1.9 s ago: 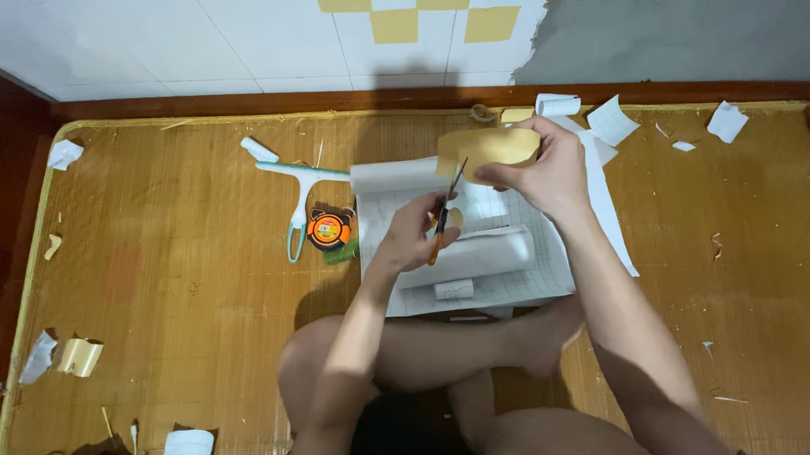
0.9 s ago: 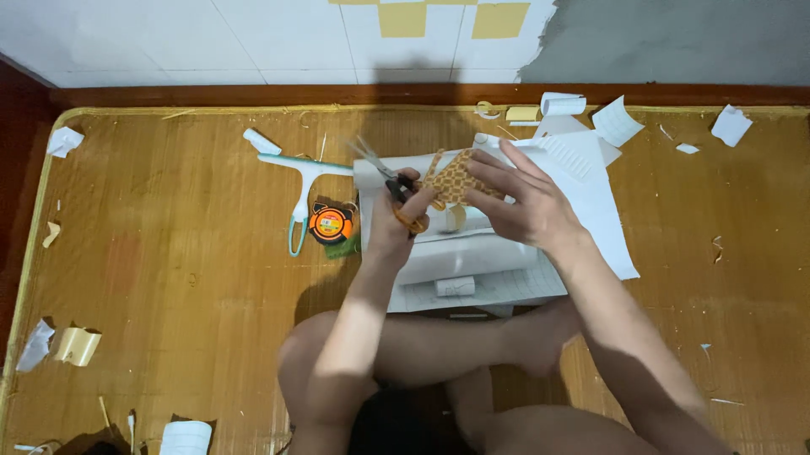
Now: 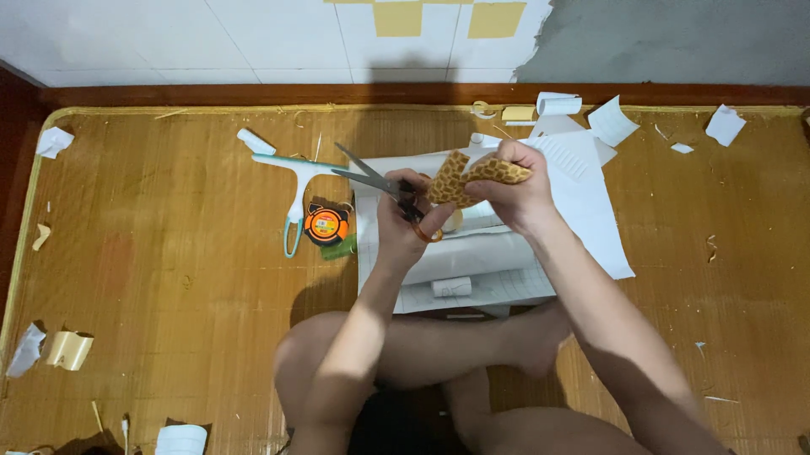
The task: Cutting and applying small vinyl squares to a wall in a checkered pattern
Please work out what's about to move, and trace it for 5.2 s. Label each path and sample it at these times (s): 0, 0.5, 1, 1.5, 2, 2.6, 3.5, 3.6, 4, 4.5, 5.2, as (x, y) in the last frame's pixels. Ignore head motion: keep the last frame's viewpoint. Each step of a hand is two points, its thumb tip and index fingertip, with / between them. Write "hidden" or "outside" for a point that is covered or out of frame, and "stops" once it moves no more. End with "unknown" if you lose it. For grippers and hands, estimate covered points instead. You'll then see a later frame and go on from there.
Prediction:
yellow vinyl square: (476, 178) (492, 175) (505, 158) (503, 160) (503, 160) (505, 161) (508, 158) (509, 160) (503, 164) (509, 173) (511, 169)
orange-handled scissors: (395, 191) (408, 199) (456, 219) (453, 218) stops
left hand: (450, 204)/(419, 186) (457, 219)/(429, 187) (470, 247)/(464, 214) (464, 237)/(455, 208) (456, 230)/(455, 205) (457, 234)/(453, 204) (457, 241)/(454, 204) (457, 240)/(455, 204) (456, 239)/(454, 204) (454, 232)/(453, 200) (452, 229)/(455, 198)
right hand: (467, 194)/(506, 181) (474, 188)/(491, 164) (497, 172)/(515, 150) (495, 179)/(513, 154) (494, 179)/(510, 155) (490, 178)/(508, 156) (504, 172)/(518, 155) (501, 174)/(517, 157) (495, 187)/(507, 162) (490, 195)/(502, 171) (493, 188)/(505, 173)

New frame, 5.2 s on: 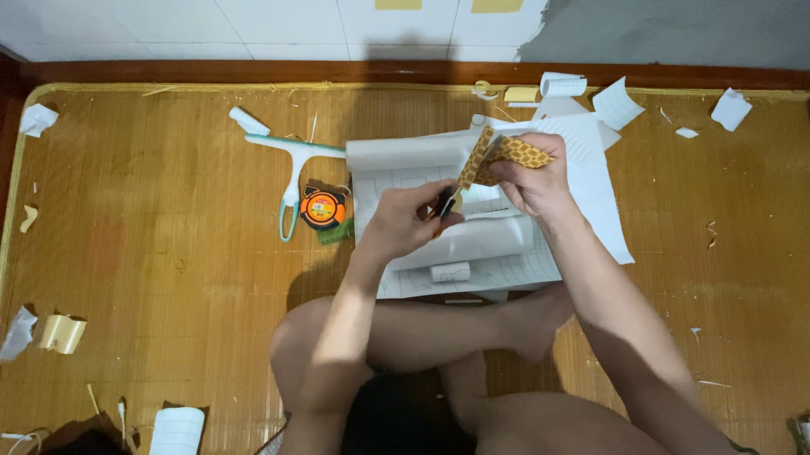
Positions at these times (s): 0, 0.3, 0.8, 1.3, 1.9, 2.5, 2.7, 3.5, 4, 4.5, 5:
yellow vinyl square: (516, 153) (511, 152) (526, 155) (485, 178) (450, 69) outside outside outside outside outside outside
orange-handled scissors: (452, 198) (444, 198) (317, 182) (323, 198) stops
narrow patterned vinyl strip: (476, 155) (469, 144) (322, 148) hidden hidden (323, 160) stops
left hand: (455, 215)/(459, 183) (455, 218)/(458, 183) (334, 206)/(313, 198) (387, 185)/(397, 196) (412, 80)/(399, 73) outside outside outside outside outside outside
right hand: (497, 172)/(510, 157) (495, 170)/(510, 157) (496, 157)/(521, 149) (516, 154)/(528, 166) (478, 103)/(497, 59) outside outside outside outside outside outside

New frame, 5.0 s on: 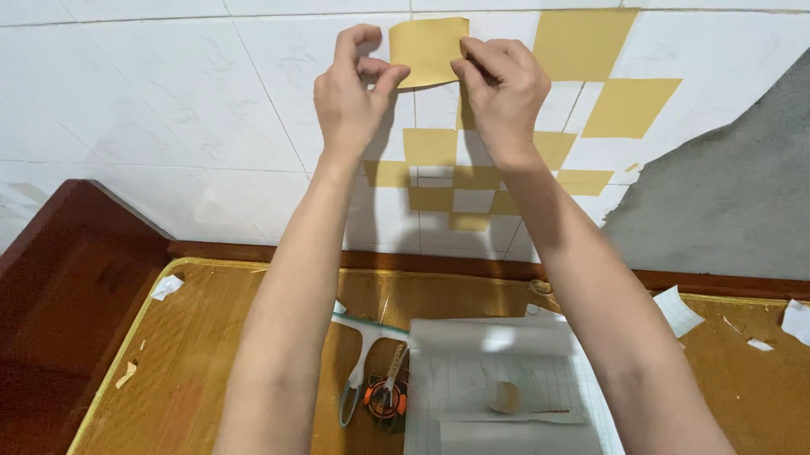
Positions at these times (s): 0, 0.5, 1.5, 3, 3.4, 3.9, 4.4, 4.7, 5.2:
yellow vinyl square: (428, 52) (428, 47) (425, 46) (422, 44) (421, 43) (421, 44) (429, 49) (425, 48) (410, 56)
left hand: (406, 70)/(377, 35) (407, 63)/(369, 49) (397, 60)/(369, 56) (398, 54)/(375, 55) (398, 53)/(372, 51) (399, 53)/(372, 52) (396, 62)/(363, 57) (399, 55)/(378, 60) (404, 69)/(370, 33)
right hand: (461, 61)/(464, 42) (461, 62)/(465, 38) (456, 57)/(457, 48) (455, 54)/(456, 44) (454, 53)/(455, 36) (457, 54)/(456, 38) (478, 52)/(485, 23) (456, 43)/(466, 35) (447, 62)/(450, 67)

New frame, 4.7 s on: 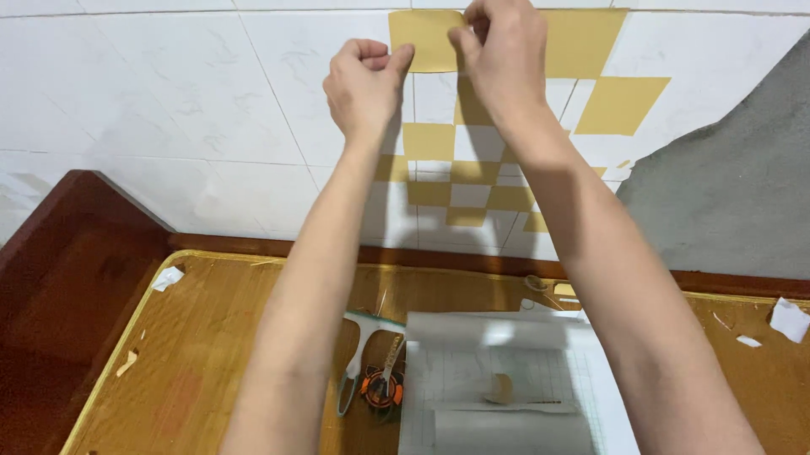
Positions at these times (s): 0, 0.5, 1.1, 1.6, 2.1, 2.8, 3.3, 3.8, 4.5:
yellow vinyl square: (428, 40) (413, 47) (423, 67) (447, 43) (432, 48) (432, 45) (431, 53) (433, 49) (442, 48)
left hand: (403, 47)/(382, 52) (407, 61)/(374, 25) (399, 56)/(395, 51) (421, 58)/(418, 39) (414, 59)/(405, 24) (413, 52)/(394, 51) (411, 59)/(395, 62) (414, 58)/(395, 66) (422, 51)/(393, 13)
right hand: (458, 35)/(468, 27) (449, 54)/(452, 59) (447, 82)/(447, 82) (473, 57)/(478, 50) (471, 45)/(477, 25) (471, 47)/(476, 49) (469, 52)/(474, 55) (474, 51)/(478, 56) (485, 46)/(500, 15)

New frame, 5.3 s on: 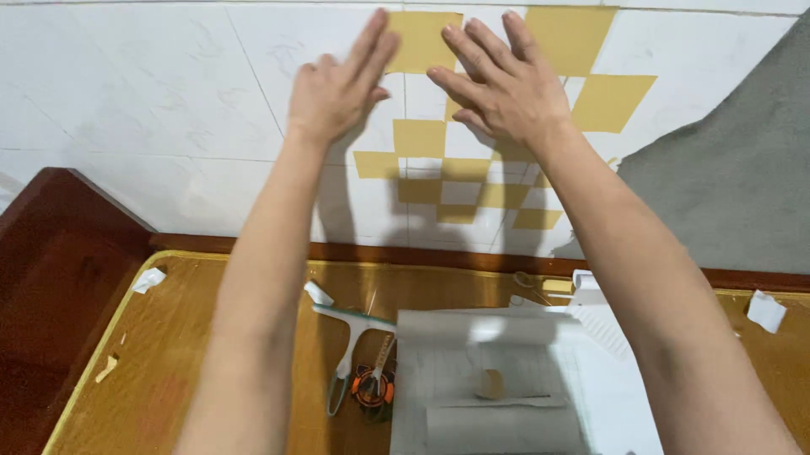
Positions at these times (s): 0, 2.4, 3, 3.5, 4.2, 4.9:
green ruler: hidden hidden (417, 441) (417, 441) (413, 425) (413, 344)
large grid-backed vinyl sheet with rolled end: (485, 378) (496, 367) (523, 337) (531, 327) (517, 299) (475, 359)
short white vinyl roll: (499, 425) (536, 334) (549, 339) (549, 339) (533, 322) (525, 385)
large white backing sheet: (613, 385) (622, 405) (643, 386) (652, 389) (660, 356) (624, 422)
left hand: (395, 83)/(402, 28) outside outside (386, 411)/(391, 401) (413, 403)/(404, 389) (358, 325)/(340, 315)
right hand: (456, 112)/(432, 58) (471, 338)/(470, 294) (461, 401)/(446, 346) (554, 394)/(549, 386) (534, 325)/(534, 329) (466, 442)/(458, 443)

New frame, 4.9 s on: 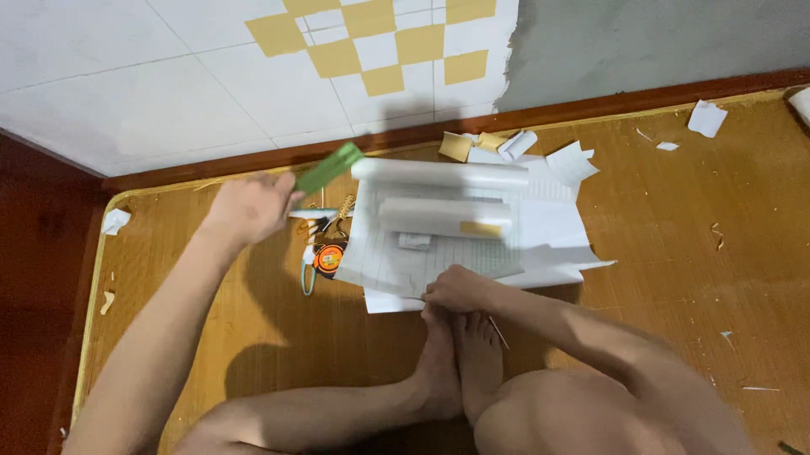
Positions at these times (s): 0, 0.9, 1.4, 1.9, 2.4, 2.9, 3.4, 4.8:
green ruler: (316, 176) (418, 257) (417, 255) (415, 258) (413, 265) stops
large grid-backed vinyl sheet with rolled end: (437, 227) (441, 224) (439, 223) (435, 226) (437, 237) (431, 238) (430, 233) (413, 248)
large white backing sheet: (553, 230) (546, 233) (548, 223) (541, 204) (515, 181) (483, 195) (492, 198) (483, 214)
left hand: (297, 199)/(282, 196) (435, 265)/(437, 250) (425, 270)/(425, 251) (428, 271)/(420, 252) (432, 275)/(422, 256) (432, 273)/(422, 256) (429, 274)/(422, 255) (381, 185)/(380, 186)
right hand: (438, 295)/(433, 299) (547, 170)/(562, 176) (550, 140)/(554, 157) (534, 118)/(529, 145) (534, 157)/(542, 154) (480, 177)/(479, 166) (481, 191)/(479, 184) (459, 217)/(451, 180)

